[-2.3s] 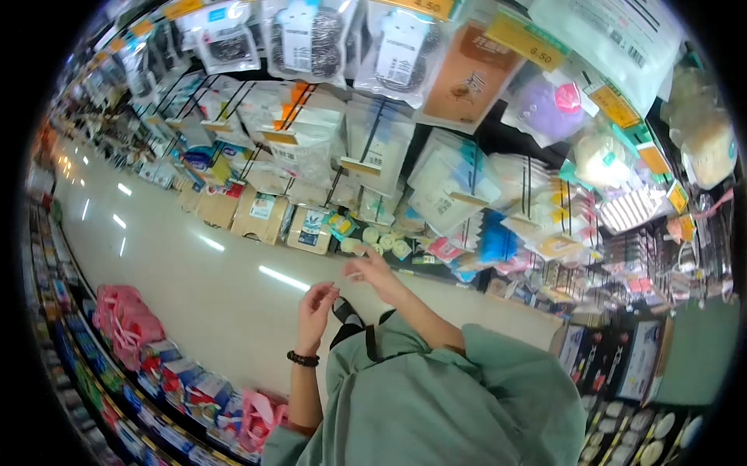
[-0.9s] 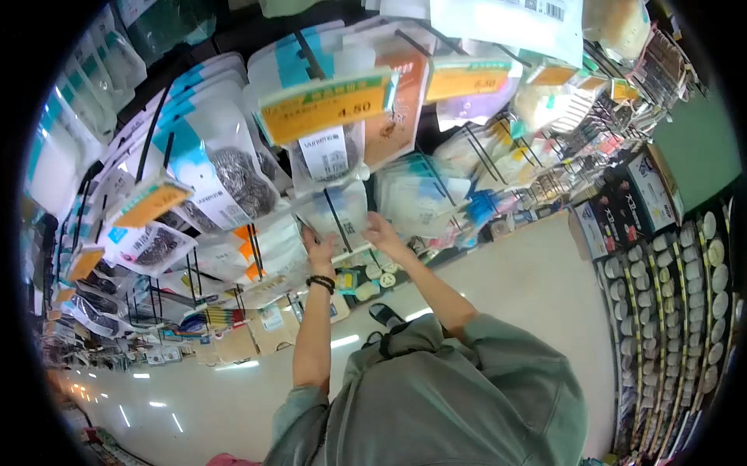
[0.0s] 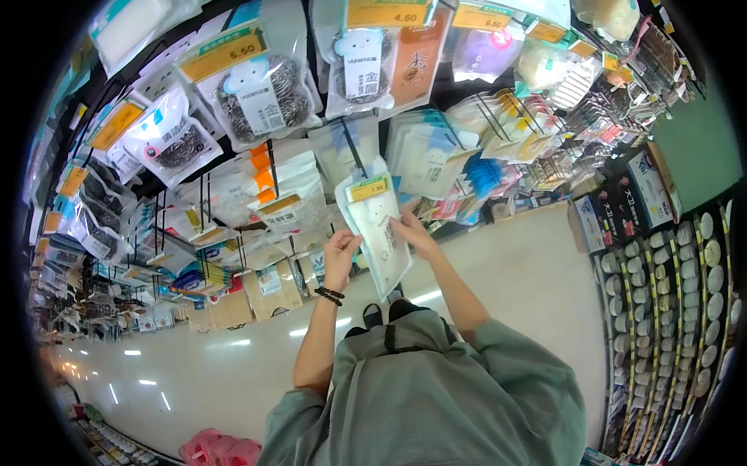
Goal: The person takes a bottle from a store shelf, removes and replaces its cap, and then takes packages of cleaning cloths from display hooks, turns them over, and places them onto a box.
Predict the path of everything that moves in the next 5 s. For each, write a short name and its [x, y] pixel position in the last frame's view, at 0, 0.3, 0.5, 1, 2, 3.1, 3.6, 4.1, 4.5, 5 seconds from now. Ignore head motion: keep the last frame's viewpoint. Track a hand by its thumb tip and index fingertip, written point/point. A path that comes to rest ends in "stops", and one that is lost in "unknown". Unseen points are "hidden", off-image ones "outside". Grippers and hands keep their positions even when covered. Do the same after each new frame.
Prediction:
white and blue cleaning cloth package: [376, 231] [398, 284] [422, 288] [503, 341] [617, 354] [662, 289] [670, 268] [677, 232] [679, 208] [686, 184]
left hand: [360, 239]/[358, 235] [369, 270]/[369, 263] [403, 304]/[403, 293] [463, 352]/[462, 339] [587, 365]/[591, 343] [640, 284]/[636, 292] unknown
right hand: [391, 222]/[393, 211] [420, 278]/[412, 275] [436, 303]/[428, 297] [491, 356]/[482, 348] [586, 367]/[591, 354] [648, 304]/[647, 301] [657, 282]/[655, 282] [663, 246]/[668, 241] [666, 224]/[669, 215] [675, 203]/[677, 197]

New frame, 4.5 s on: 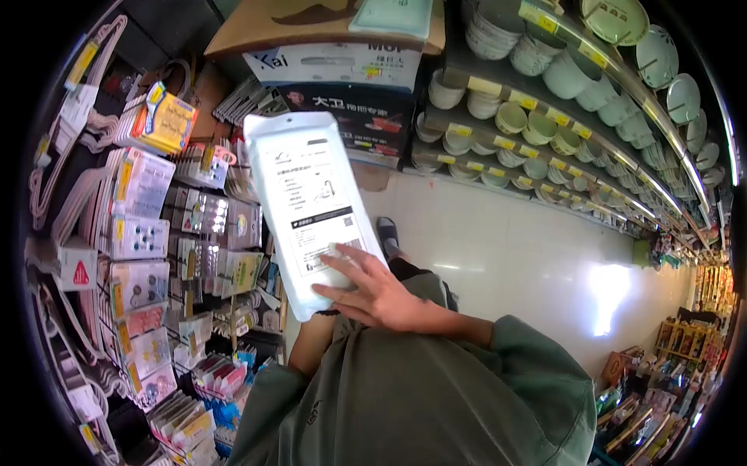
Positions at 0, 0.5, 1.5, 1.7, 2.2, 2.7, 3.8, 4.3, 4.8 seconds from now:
white and blue cleaning cloth package: [313, 213] [260, 55] outside outside outside outside hidden hidden hidden
right hand: [345, 308]/[319, 290] [318, 145]/[303, 101] [321, 18]/[325, 15] [319, 12]/[319, 12] [316, 19]/[327, 16] [362, 139]/[360, 130] [328, 459]/[337, 458] outside outside

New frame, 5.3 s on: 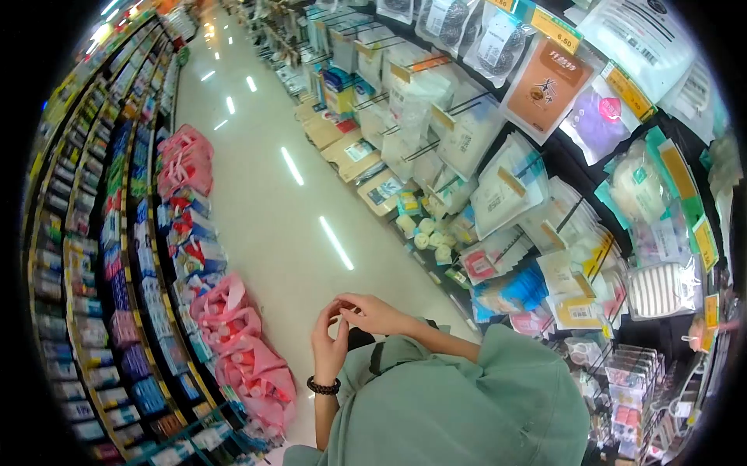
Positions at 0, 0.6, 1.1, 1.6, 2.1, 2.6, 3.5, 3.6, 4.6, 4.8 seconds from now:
white and blue cleaning cloth package: [470, 135] [470, 135] [470, 135] [464, 139] [454, 151] [402, 167] [382, 267] [386, 278] [434, 431] [460, 457]
left hand: [344, 318]/[338, 303] [321, 193]/[321, 177] [408, 131]/[410, 109] [447, 132]/[450, 115] [451, 131]/[458, 127] [402, 136]/[410, 140] [373, 248]/[384, 252] [377, 261]/[388, 265] [446, 441]/[450, 435] [475, 462]/[494, 456]
right hand: [344, 311]/[337, 301] [348, 220]/[344, 216] [453, 150]/[459, 152] [479, 137]/[490, 138] [465, 147]/[463, 150] [409, 169]/[414, 173] [335, 266]/[348, 266] [337, 280]/[350, 277] [390, 443]/[410, 429] outside/[439, 454]

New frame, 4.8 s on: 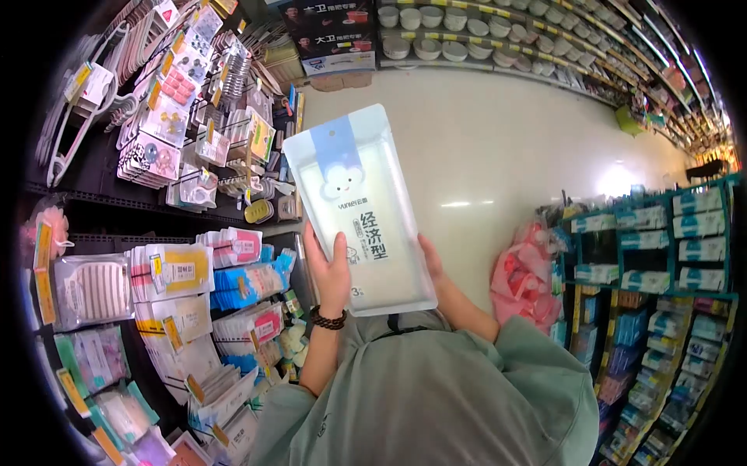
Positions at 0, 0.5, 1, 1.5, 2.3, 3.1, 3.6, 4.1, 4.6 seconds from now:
white and blue cleaning cloth package: [361, 213] [341, 106] [317, 40] [341, 5] outside outside outside stops
left hand: [338, 236]/[314, 218] [342, 136]/[322, 111] [335, 54]/[351, 51] [350, 14]/[361, 13] outside outside outside outside outside
right hand: [415, 233]/[381, 239] [382, 134]/[354, 143] [351, 60]/[338, 42] [364, 31]/[347, 24] outside outside outside outside outside

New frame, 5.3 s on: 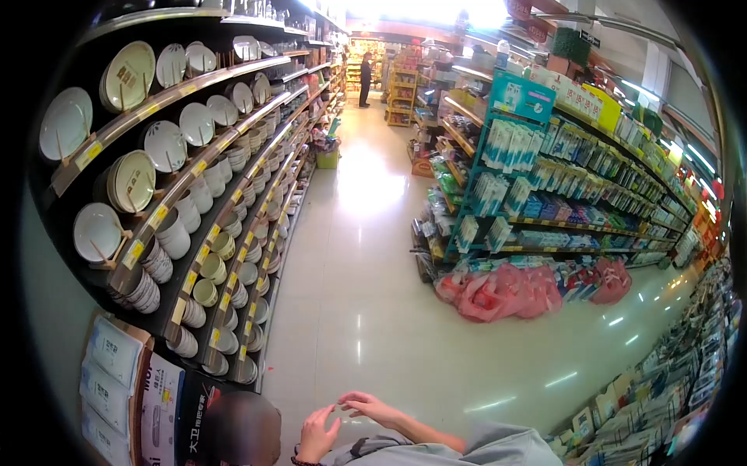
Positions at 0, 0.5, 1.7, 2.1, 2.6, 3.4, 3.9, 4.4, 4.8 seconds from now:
white and blue cleaning cloth package: hidden hidden [646, 440] [646, 440] [646, 440] [645, 441] [641, 443] [643, 421] [631, 396]
left hand: [339, 420]/[332, 407] [426, 378]/[423, 367] [579, 328]/[581, 329] [616, 322]/[618, 323] [633, 371]/[634, 376] [654, 418]/[660, 419] [651, 429]/[655, 431] [653, 408]/[654, 411] [639, 381]/[647, 389]
right hand: [347, 401]/[339, 400] [455, 362]/[445, 361] [588, 341]/[586, 338] [617, 361]/[616, 358] [639, 388]/[639, 387] [654, 433]/[652, 444] [651, 431]/[648, 441] [649, 405]/[646, 411] [640, 388]/[638, 392]

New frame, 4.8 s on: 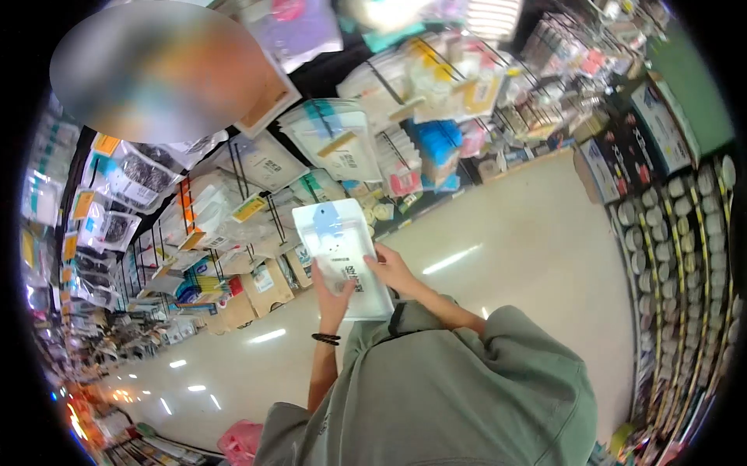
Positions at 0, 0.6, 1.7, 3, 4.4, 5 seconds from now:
white and blue cleaning cloth package: [343, 260] [442, 263] [613, 185] [662, 143] [692, 118] [690, 114]
left hand: [349, 280]/[314, 259] [422, 248]/[444, 239] [597, 179]/[603, 195] [644, 144]/[647, 157] [681, 117]/[685, 119] [680, 116]/[683, 117]
right hand: [364, 259]/[362, 254] [473, 293]/[467, 276] [612, 219]/[615, 206] [669, 166]/[672, 155] [684, 124]/[682, 122] [674, 124]/[671, 122]

